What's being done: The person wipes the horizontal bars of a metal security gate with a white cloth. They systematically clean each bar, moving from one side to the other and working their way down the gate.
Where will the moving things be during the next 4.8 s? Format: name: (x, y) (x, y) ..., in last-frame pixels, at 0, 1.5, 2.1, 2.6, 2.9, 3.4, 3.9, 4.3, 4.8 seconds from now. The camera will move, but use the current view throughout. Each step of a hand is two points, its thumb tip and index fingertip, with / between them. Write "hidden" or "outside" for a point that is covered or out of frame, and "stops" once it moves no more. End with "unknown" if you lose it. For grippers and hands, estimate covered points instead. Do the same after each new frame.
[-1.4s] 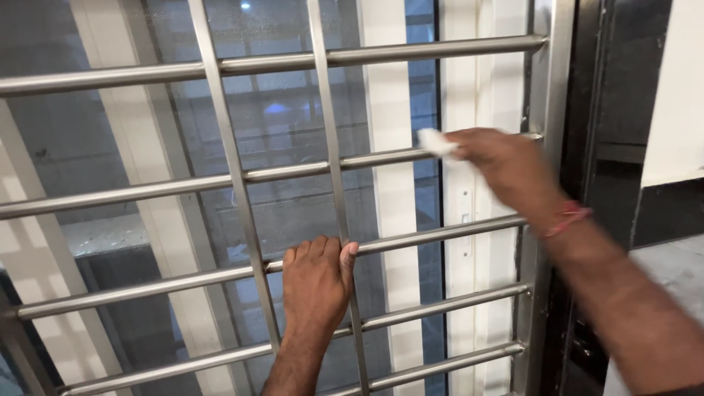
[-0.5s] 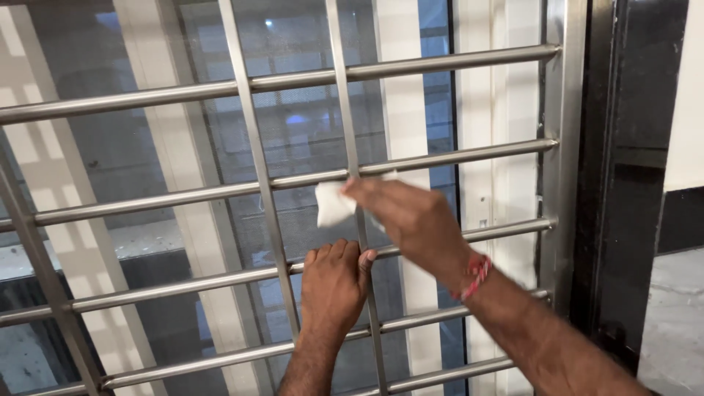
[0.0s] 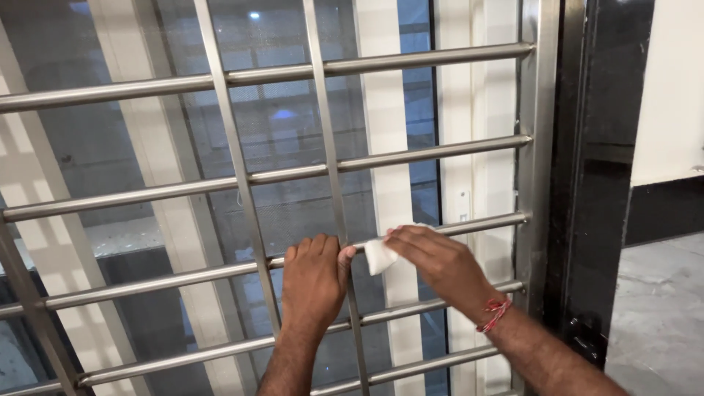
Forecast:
white cloth: (380, 255) (438, 224) (385, 236) (343, 238) (345, 237) (307, 236) (302, 237) (244, 247) (204, 266)
left hand: (351, 248)/(338, 254) (353, 247)/(337, 255) (352, 247)/(337, 255) (357, 241)/(333, 218) (338, 242)/(328, 224) (310, 279)/(305, 241) (300, 274)/(297, 242) (247, 285)/(247, 257) (186, 289)/(180, 268)
right hand: (406, 251)/(387, 238) (457, 235)/(445, 221) (410, 244)/(395, 229) (367, 248)/(354, 212) (355, 257)/(348, 223) (329, 275)/(316, 244) (323, 269)/(310, 241) (263, 289)/(253, 249) (199, 308)/(193, 260)

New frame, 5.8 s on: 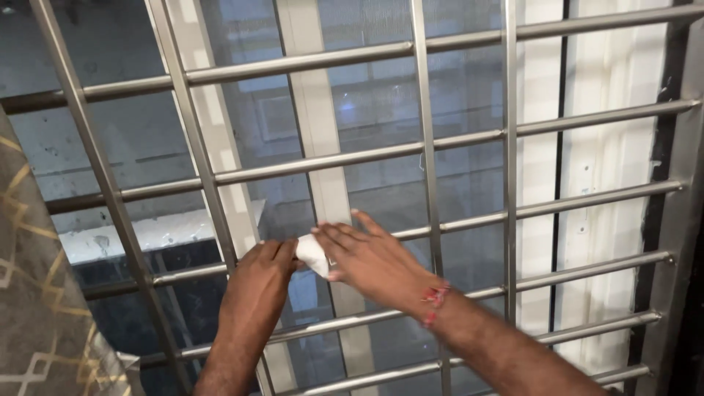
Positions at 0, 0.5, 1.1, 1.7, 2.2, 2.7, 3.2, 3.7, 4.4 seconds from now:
white cloth: (311, 253) (335, 246) (295, 252) (358, 235) (320, 141) (289, 164) (391, 137) (313, 230) (391, 223)
left hand: (299, 267)/(292, 237) (347, 258)/(322, 235) (297, 275)/(288, 259) (368, 246)/(352, 231) (289, 204)/(272, 168) (271, 197)/(266, 157) (286, 208)/(265, 161) (312, 252)/(301, 231) (313, 246)/(301, 234)
right hand: (332, 277)/(318, 232) (360, 260)/(342, 238) (404, 245)/(392, 224) (370, 263)/(362, 222) (325, 184)/(321, 147) (297, 176)/(297, 150) (407, 155)/(400, 135) (320, 253)/(313, 229) (397, 233)/(392, 210)

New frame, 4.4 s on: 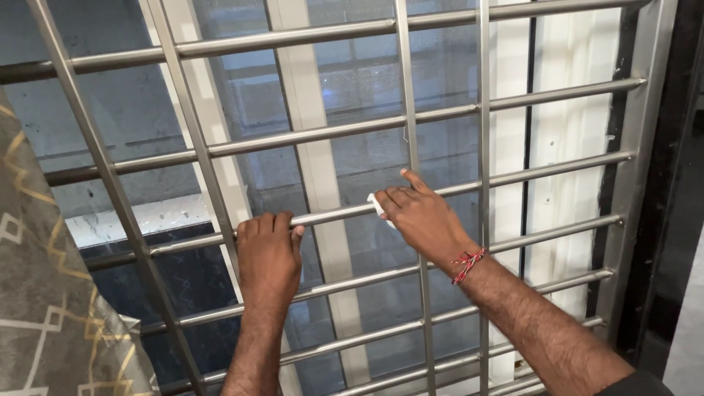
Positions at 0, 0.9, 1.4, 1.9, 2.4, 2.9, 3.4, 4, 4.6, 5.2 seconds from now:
white cloth: (377, 206) (353, 262) (305, 289) (336, 286) (374, 277) (307, 292) (359, 280) (452, 263) (440, 270) (464, 262)
left hand: (303, 228)/(291, 217) (323, 295)/(309, 283) (299, 317)/(299, 291) (294, 314)/(300, 296) (295, 315)/(301, 294) (293, 321)/(297, 293) (304, 319)/(301, 290) (418, 293)/(401, 273) (424, 284)/(409, 276) (419, 280)/(404, 274)
right hand: (383, 216)/(379, 194) (367, 277)/(358, 263) (325, 299)/(317, 285) (355, 292)/(345, 275) (391, 281)/(381, 266) (317, 303)/(316, 283) (375, 289)/(367, 270) (463, 286)/(458, 256) (455, 280)/(442, 260) (427, 280)/(417, 263)

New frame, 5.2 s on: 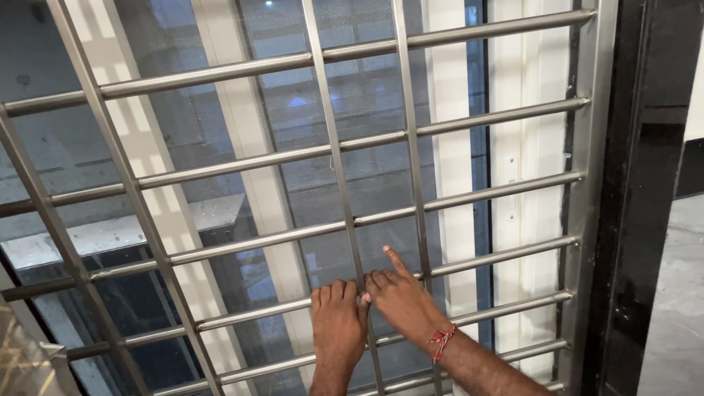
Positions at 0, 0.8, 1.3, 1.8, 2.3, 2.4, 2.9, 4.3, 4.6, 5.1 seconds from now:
white cloth: (414, 274) (445, 260) (457, 263) (551, 243) (480, 260) (448, 263) (429, 243) (339, 264) (328, 221) (343, 285)
left hand: (368, 295)/(356, 288) (425, 285)/(406, 260) (432, 279)/(415, 270) (428, 277)/(410, 267) (424, 278)/(409, 269) (424, 278)/(409, 269) (418, 283)/(404, 256) (348, 300)/(339, 291) (344, 301)/(334, 290) (314, 307)/(306, 290)
right hand: (381, 293)/(371, 276) (451, 276)/(442, 246) (469, 276)/(459, 253) (569, 256)/(548, 229) (492, 270)/(479, 246) (461, 275)/(450, 254) (442, 265)/(431, 240) (351, 275)/(336, 255) (333, 237)/(325, 217) (356, 301)/(340, 281)

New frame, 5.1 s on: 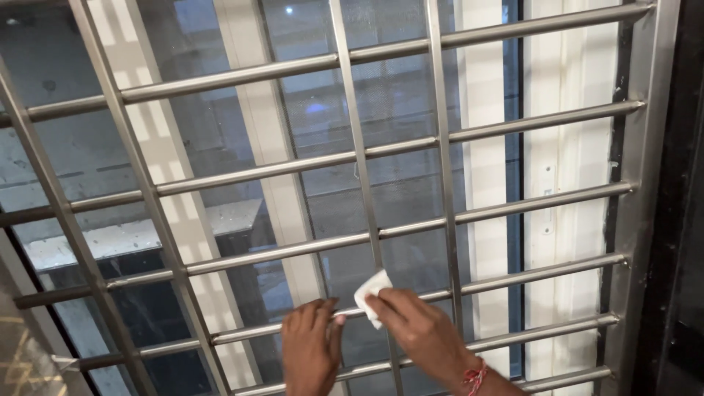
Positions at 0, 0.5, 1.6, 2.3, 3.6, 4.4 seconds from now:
white cloth: (372, 296) (329, 242) (326, 241) hidden (412, 229) hidden
left hand: (340, 317)/(333, 298) (275, 330)/(272, 325) (288, 332)/(283, 316) (258, 335)/(263, 303) (398, 252)/(378, 226) (482, 230)/(461, 201)
right hand: (384, 314)/(368, 292) (347, 250)/(332, 229) (343, 249)/(329, 225) (284, 332)/(280, 315) (414, 243)/(415, 215) (483, 221)/(480, 205)

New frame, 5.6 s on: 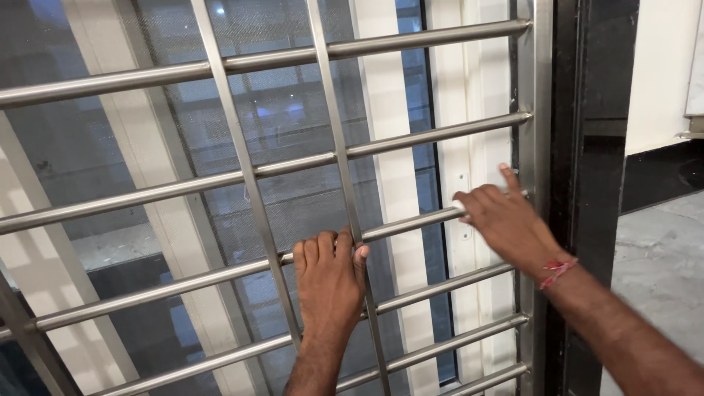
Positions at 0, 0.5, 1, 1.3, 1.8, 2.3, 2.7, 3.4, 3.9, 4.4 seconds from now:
white cloth: (460, 206) (365, 234) (379, 302) (425, 288) (485, 269) (374, 301) (355, 228) (492, 198) (373, 224) (277, 252)
left hand: (366, 248)/(346, 232) (366, 263)/(343, 231) (376, 305)/(361, 308) (375, 307)/(362, 308) (370, 309)/(355, 312) (367, 308)/(355, 302) (355, 264)/(332, 234) (353, 254)/(334, 232) (349, 269)/(331, 235) (250, 277)/(234, 254)
right hand: (464, 220)/(460, 195) (372, 241)/(367, 224) (378, 315)/(376, 286) (426, 302)/(423, 275) (488, 283)/(486, 251) (378, 315)/(379, 293) (361, 248)/(359, 213) (502, 213)/(499, 185) (385, 237)/(377, 219) (288, 258)/(286, 233)

